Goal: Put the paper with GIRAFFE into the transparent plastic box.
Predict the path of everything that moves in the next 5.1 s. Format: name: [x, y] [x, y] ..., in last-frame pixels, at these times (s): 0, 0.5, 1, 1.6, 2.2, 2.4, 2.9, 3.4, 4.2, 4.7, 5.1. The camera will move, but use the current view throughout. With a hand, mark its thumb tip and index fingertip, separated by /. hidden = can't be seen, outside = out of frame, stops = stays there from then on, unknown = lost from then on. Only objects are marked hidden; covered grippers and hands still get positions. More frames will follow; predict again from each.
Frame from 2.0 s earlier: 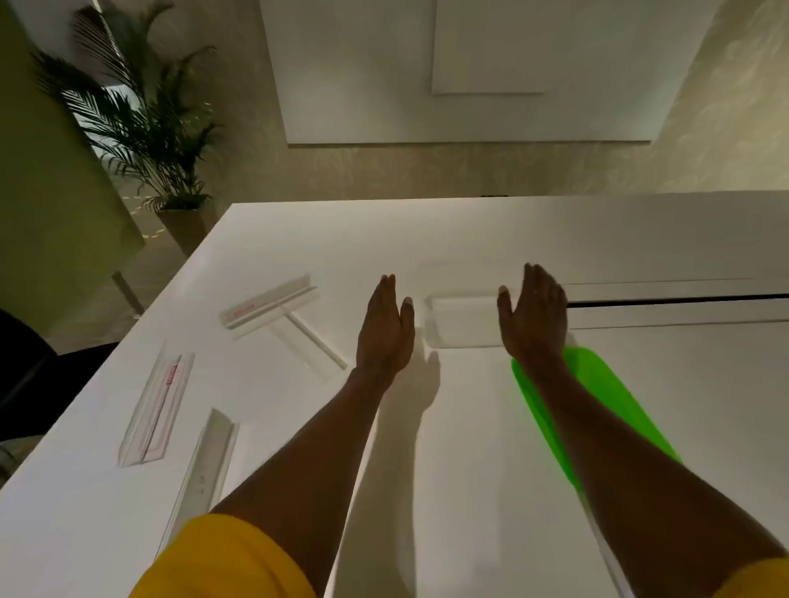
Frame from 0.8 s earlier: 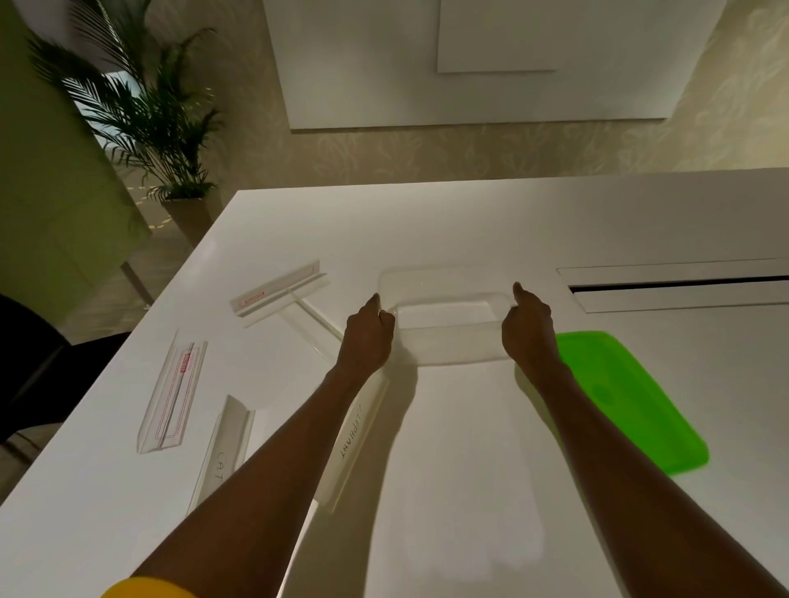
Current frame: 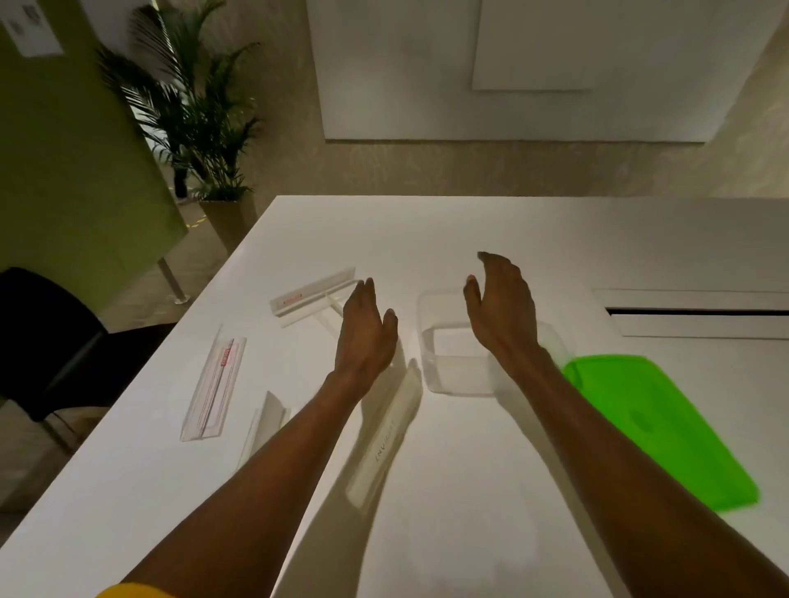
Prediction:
GIRAFFE paper in clear holder: [314, 296] [314, 296] [312, 292] [321, 241] [391, 263] [426, 281] [490, 289] [492, 323] [489, 344] stops
left hand: [385, 311]/[364, 282] [304, 296]/[280, 266] [276, 301]/[278, 307] [270, 265]/[277, 243] [341, 287]/[345, 259] [398, 312]/[390, 259] [462, 315]/[460, 284] [468, 337]/[470, 306] [451, 335]/[465, 323] [446, 326]/[447, 332] [459, 319]/[459, 324]
right hand: [474, 278]/[484, 256] [350, 276]/[351, 263] [351, 273]/[342, 274] [358, 228]/[363, 219] [442, 240]/[435, 258] [481, 257]/[468, 266] [527, 283]/[532, 270] [508, 337]/[509, 319] [522, 337]/[513, 322] [508, 336]/[514, 335] [501, 325]/[505, 331]

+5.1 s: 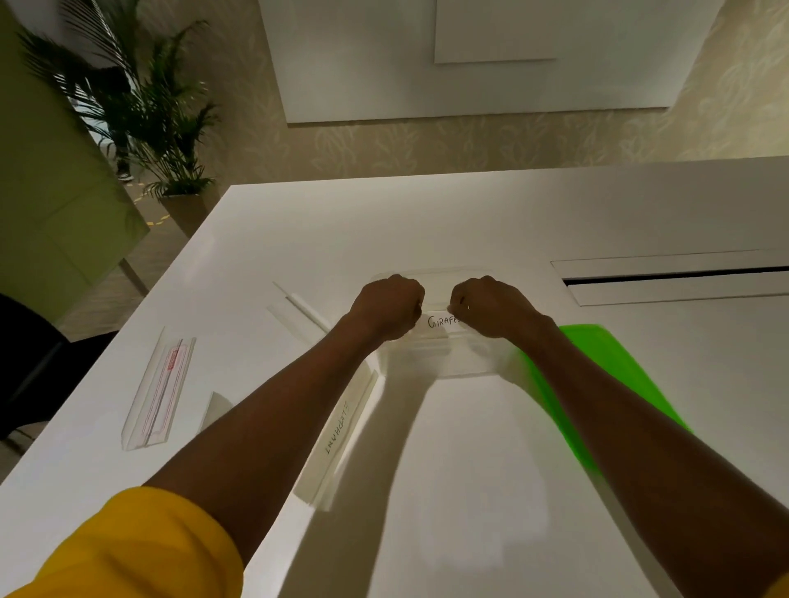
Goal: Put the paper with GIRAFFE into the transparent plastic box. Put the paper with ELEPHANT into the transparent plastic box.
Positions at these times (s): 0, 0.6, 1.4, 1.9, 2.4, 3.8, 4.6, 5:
ELEPHANT paper in clear holder: [339, 432] [339, 432] [328, 433] [314, 429] [387, 414] [443, 319] [447, 342] [443, 339]
left hand: [408, 301]/[410, 307] [330, 375]/[328, 358] [317, 442]/[321, 453] [325, 446]/[320, 430] [286, 415]/[293, 444] [418, 337]/[409, 313] [414, 340]/[402, 336] [407, 340]/[410, 328]
right hand: [451, 305]/[457, 310] [353, 395]/[356, 380] [322, 476]/[328, 447] [341, 457]/[356, 433] [433, 417]/[437, 403] [465, 330]/[462, 314] [468, 339]/[470, 326] [471, 340]/[473, 327]

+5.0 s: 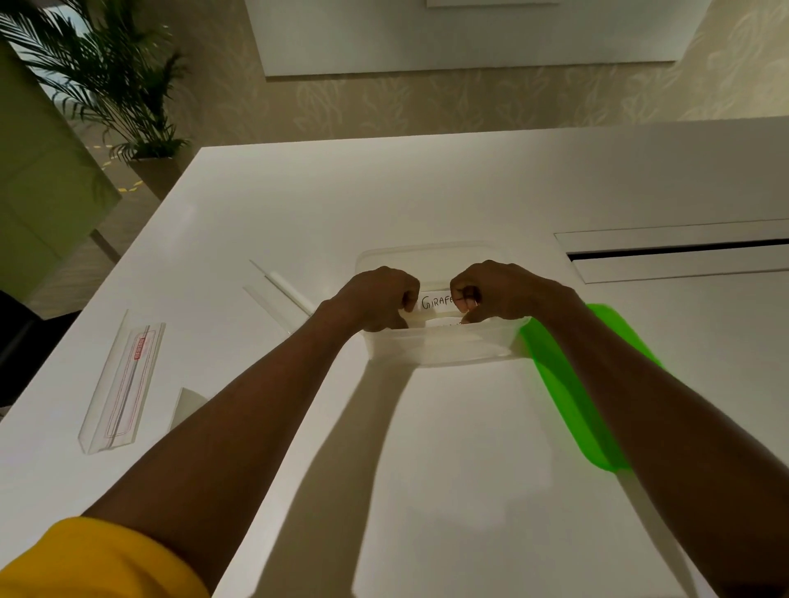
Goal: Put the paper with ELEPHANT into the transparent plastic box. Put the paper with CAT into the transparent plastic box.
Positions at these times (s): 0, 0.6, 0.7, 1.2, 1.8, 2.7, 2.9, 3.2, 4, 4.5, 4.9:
CAT paper in clear holder: [187, 404] [187, 404] [187, 404] [187, 404] [206, 466] [219, 399] [257, 399] [309, 400] [388, 391] [419, 289] [435, 285]
left hand: [399, 325]/[403, 312] [391, 295]/[393, 289] [365, 298]/[369, 290] [188, 406]/[194, 385] [164, 445]/[169, 441] [179, 431]/[177, 414] [213, 434]/[206, 434] [212, 420]/[222, 420] [340, 446]/[355, 375] [378, 320]/[385, 260] [415, 301]/[411, 261]
right hand: [469, 324]/[472, 311] [454, 294]/[451, 291] [436, 293]/[433, 286] [270, 416]/[269, 412] [160, 527]/[182, 478] [255, 455]/[266, 431] [280, 442]/[301, 421] [354, 410]/[366, 383] [434, 381]/[452, 330] [451, 307]/[447, 257] [466, 302]/[460, 265]

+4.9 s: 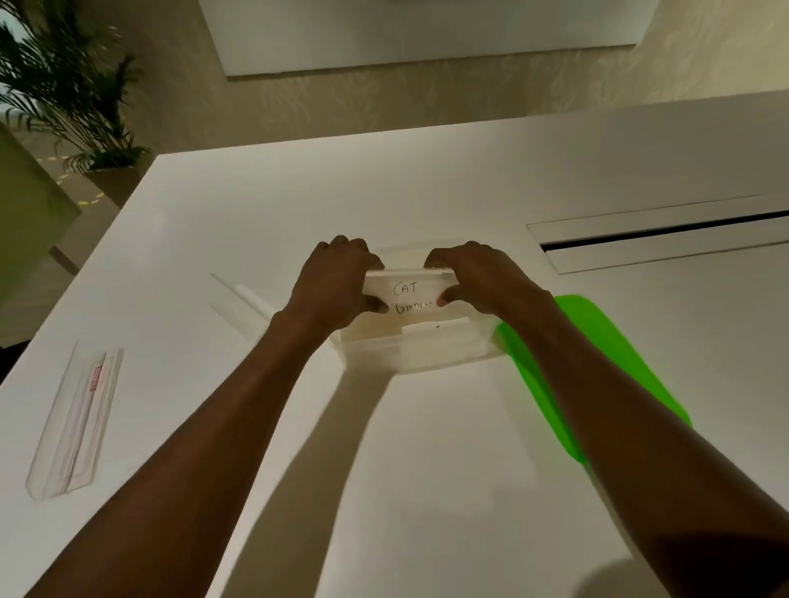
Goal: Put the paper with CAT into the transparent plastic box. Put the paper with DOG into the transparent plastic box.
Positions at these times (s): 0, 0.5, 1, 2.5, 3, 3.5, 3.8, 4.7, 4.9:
CAT paper in clear holder: [408, 287] [410, 303] [410, 302] [399, 305] stops
DOG paper in clear holder: [75, 420] [75, 420] [75, 420] [70, 408] [74, 423] [126, 415] [113, 460] [179, 427] [238, 417]
left hand: [387, 306]/[380, 264] [384, 316]/[377, 283] [366, 310]/[372, 282] [28, 393]/[51, 385] outside/[46, 393] [55, 445]/[59, 364] [51, 469]/[80, 411] [125, 450]/[159, 409] [193, 429]/[218, 390]
right hand: [441, 303]/[432, 265] [443, 304]/[434, 274] [443, 293]/[433, 270] [43, 423]/[65, 397] [59, 408]/[74, 399] [108, 409]/[109, 413] [110, 447]/[108, 454] [268, 387]/[262, 384] [296, 412]/[304, 383]

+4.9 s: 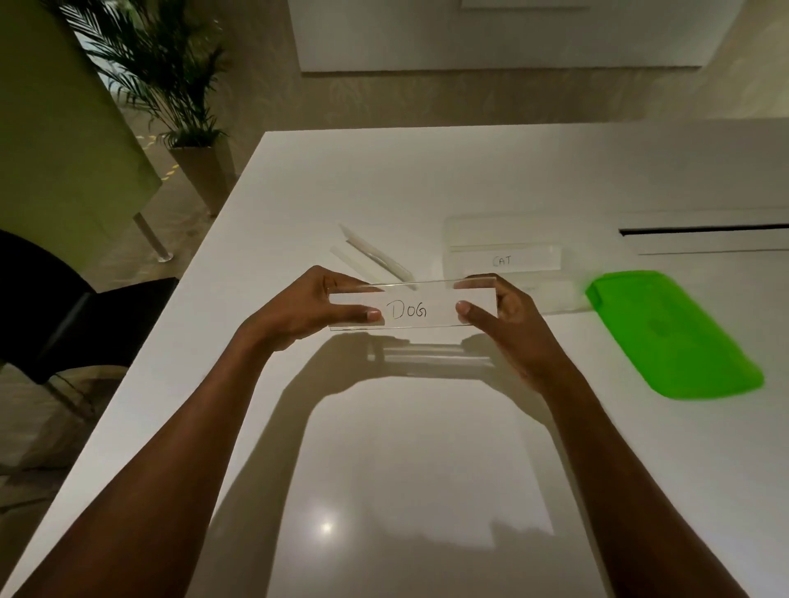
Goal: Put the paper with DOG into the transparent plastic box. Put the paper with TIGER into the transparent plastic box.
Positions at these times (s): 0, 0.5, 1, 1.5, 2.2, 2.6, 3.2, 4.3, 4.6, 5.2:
DOG paper in clear holder: [413, 306] [512, 264] [527, 240] [517, 269] [516, 276] [518, 274] [513, 283] stops
TIGER paper in clear holder: [372, 256] [372, 256] [372, 256] [372, 256] [372, 256] [372, 256] [372, 256] [367, 253] [366, 255] [351, 252]
left hand: [377, 312]/[386, 292] [481, 265]/[473, 245] [505, 241]/[489, 224] [496, 276]/[480, 258] [483, 275]/[480, 270] [482, 274]/[480, 262] [474, 243]/[476, 225] [354, 252]/[362, 237] [348, 246]/[354, 239] [314, 242]/[320, 234]
right hand: [463, 303]/[460, 289] [553, 275]/[553, 253] [559, 255]/[558, 234] [546, 275]/[548, 254] [540, 275]/[540, 262] [550, 276]/[551, 261] [511, 243]/[514, 226] [387, 257]/[388, 259] [387, 253]/[383, 262] [387, 229]/[397, 225]

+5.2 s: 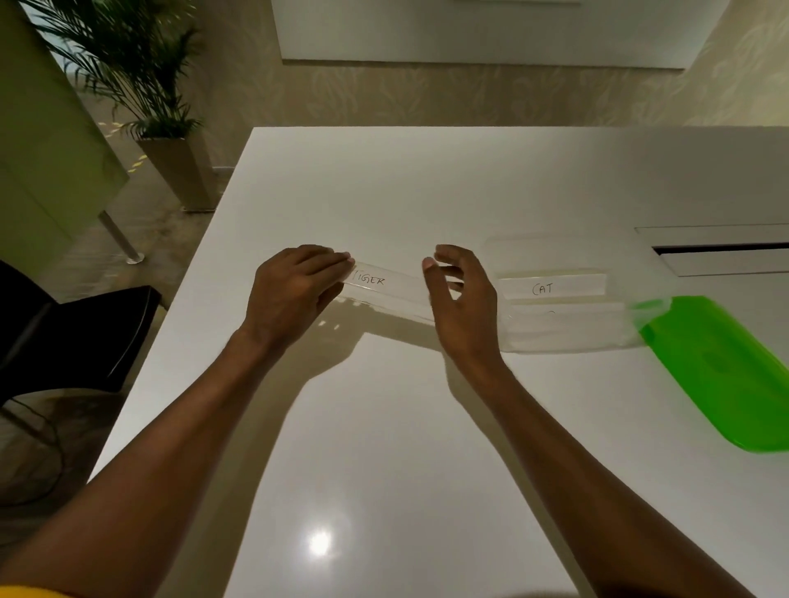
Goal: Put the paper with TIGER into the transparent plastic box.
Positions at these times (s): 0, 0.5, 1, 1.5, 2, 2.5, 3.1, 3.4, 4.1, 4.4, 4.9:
transparent plastic box: [568, 293] [568, 293] [568, 293] [568, 293] [568, 293] [568, 293] [568, 293] [568, 293] [571, 291] [565, 296] [535, 345]
TIGER paper in clear holder: [385, 287] [429, 309] [511, 302] [578, 287] [582, 241] [555, 271] [554, 281] stops
left hand: [337, 273]/[344, 263] [366, 309]/[375, 295] [493, 333]/[478, 276] [559, 324]/[553, 282] [557, 261]/[552, 218] [540, 289]/[531, 252] [524, 280]/[523, 257] [553, 310]/[532, 257] [523, 255]/[502, 227] [502, 271]/[490, 235] [462, 311]/[449, 274]
right hand: [433, 263]/[440, 254] [471, 300]/[475, 308] [583, 287]/[575, 276] [651, 270]/[641, 248] [611, 257]/[613, 226] [578, 282]/[571, 249] [577, 279]/[577, 257] [576, 307]/[563, 256] [593, 269]/[604, 231] [591, 273]/[602, 235] [564, 315]/[584, 267]

